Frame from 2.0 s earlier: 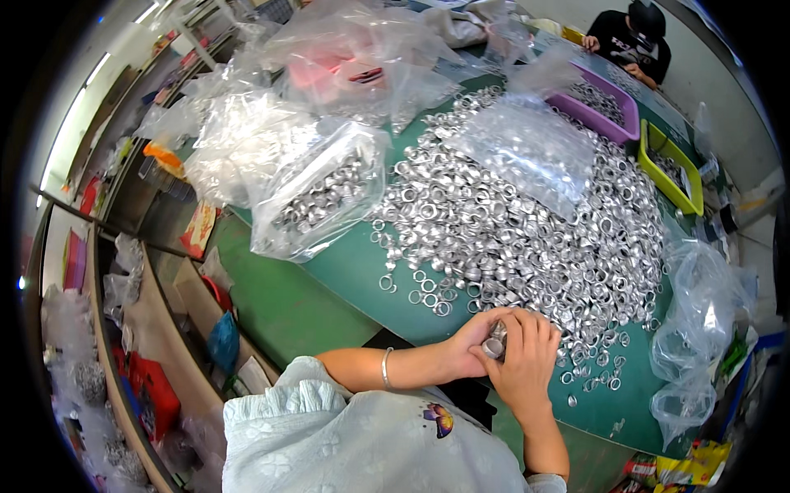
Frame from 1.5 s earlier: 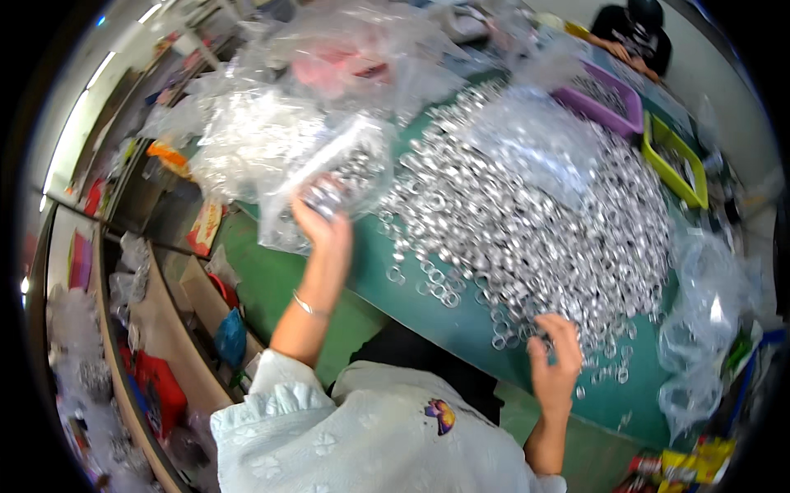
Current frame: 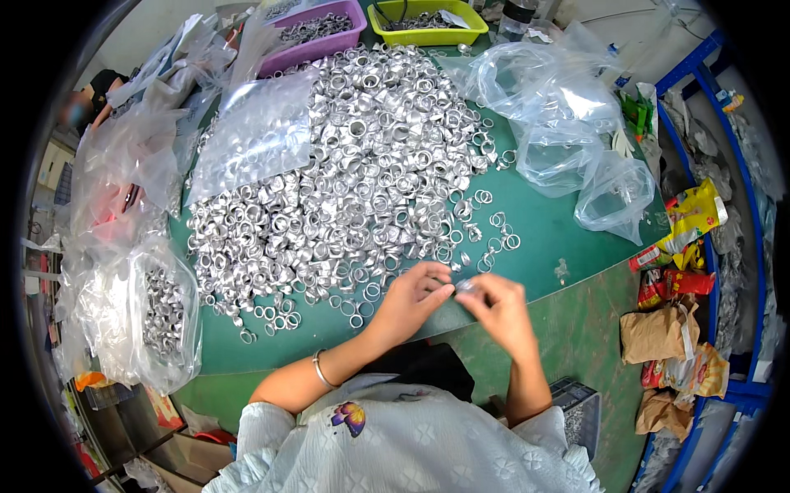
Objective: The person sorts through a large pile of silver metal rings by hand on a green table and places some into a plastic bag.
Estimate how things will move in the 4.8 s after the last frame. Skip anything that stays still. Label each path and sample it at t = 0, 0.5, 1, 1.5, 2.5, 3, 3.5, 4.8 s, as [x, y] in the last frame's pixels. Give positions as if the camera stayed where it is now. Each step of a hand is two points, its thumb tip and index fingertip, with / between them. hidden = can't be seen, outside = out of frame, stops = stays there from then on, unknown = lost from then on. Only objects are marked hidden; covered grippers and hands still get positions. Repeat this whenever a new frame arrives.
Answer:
silver ring: hidden hidden hidden [480, 236] [529, 221] hidden hidden hidden
left hand: [450, 292]/[452, 282] [432, 269]/[440, 250] [431, 269]/[444, 249] [423, 261]/[438, 249] [410, 271]/[422, 258] [416, 274]/[428, 263] [366, 253]/[377, 235] [425, 177]/[424, 165]
right hand: [469, 288]/[475, 278] [492, 249]/[494, 235] [485, 238]/[488, 228] [487, 246]/[483, 236] [536, 219]/[530, 223] [523, 82]/[527, 77] [491, 274]/[491, 260] [461, 202]/[477, 190]

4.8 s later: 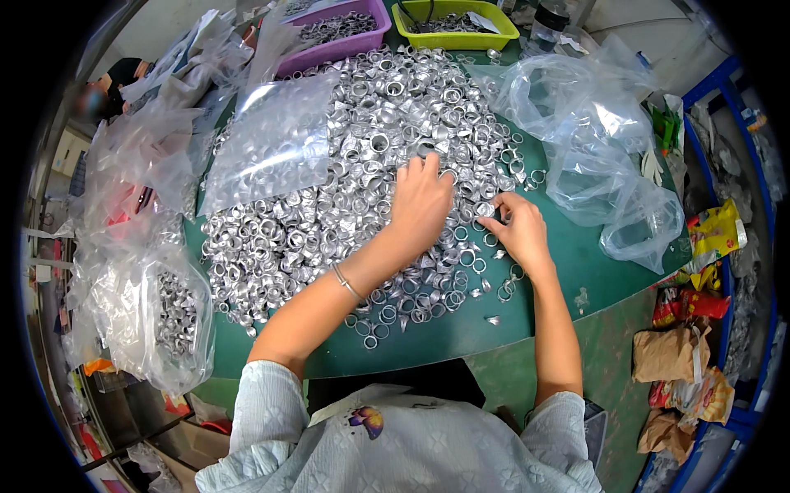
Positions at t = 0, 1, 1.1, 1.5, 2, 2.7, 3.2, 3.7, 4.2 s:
handful of silver rings: [488, 210] [536, 216] [541, 230] [433, 333] [287, 332] hidden hidden hidden hidden
handful of silver rings: hidden hidden hidden hidden hidden hidden [296, 308] [301, 324] [311, 311]
left hand: [446, 194]/[446, 182] [415, 230]/[428, 217] [418, 225]/[430, 214] [414, 298]/[444, 312] [271, 313]/[282, 308] [206, 302]/[191, 291] [294, 307]/[290, 298] [314, 318]/[306, 302] [309, 310]/[305, 303]
right hand: [483, 221]/[500, 210] [542, 194]/[534, 206] [547, 203]/[535, 212] [419, 324]/[420, 305] [421, 317]/[413, 312] [412, 306]/[407, 296] [359, 293]/[353, 278] [379, 282]/[383, 273] [375, 325]/[365, 321]

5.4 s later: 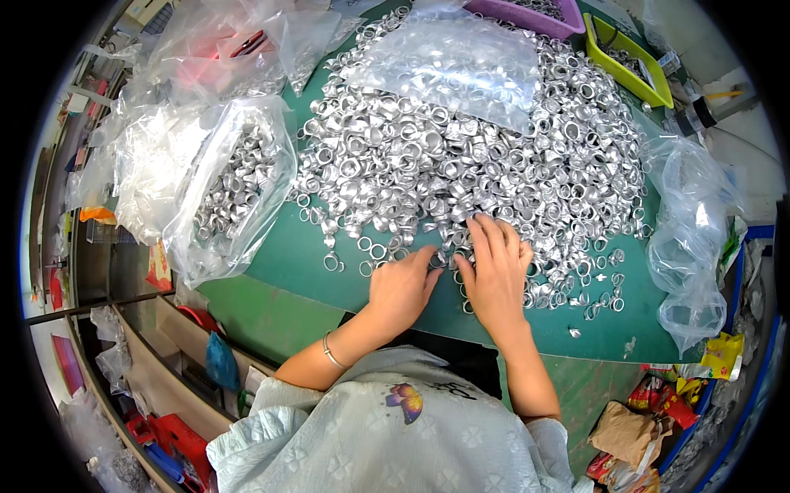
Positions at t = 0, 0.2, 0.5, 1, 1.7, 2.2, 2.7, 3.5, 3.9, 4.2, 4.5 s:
handful of silver rings: [412, 265] [412, 267] [411, 282] [359, 272] [355, 264] [365, 312] hidden hidden hidden hidden hidden
silver ring: hidden hidden hidden hidden hidden hidden hidden [504, 297] [550, 318] [582, 316] [636, 284]
left hand: [435, 272]/[430, 253] [434, 270]/[428, 249] [411, 285]/[425, 264] [366, 258]/[371, 243] [358, 254]/[367, 240] [362, 281]/[382, 292] [236, 204]/[227, 184] [356, 280]/[352, 254] [389, 263]/[398, 255] [382, 259]/[390, 254] [381, 258]/[388, 253]
right hand: [467, 257]/[476, 228] [483, 263]/[488, 237] [460, 274]/[469, 254] [413, 258]/[419, 237] [419, 236]/[413, 233] [396, 291]/[387, 276] [385, 251]/[378, 241] [502, 296]/[499, 284] [544, 319]/[547, 298] [580, 318]/[580, 300] [648, 284]/[646, 272]

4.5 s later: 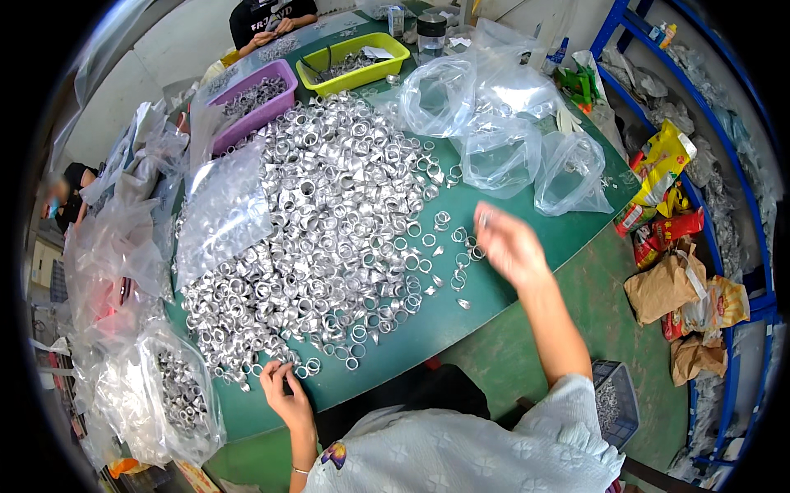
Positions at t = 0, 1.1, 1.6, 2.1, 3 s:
left hand: [289, 373]/[289, 367] [314, 345]/[312, 329] [299, 355]/[293, 344] [302, 373]/[288, 357] [340, 370]/[324, 351]
right hand: [492, 209]/[483, 201] [393, 293]/[385, 267] [379, 300]/[373, 288] [354, 331]/[341, 325] [338, 351]/[331, 358]

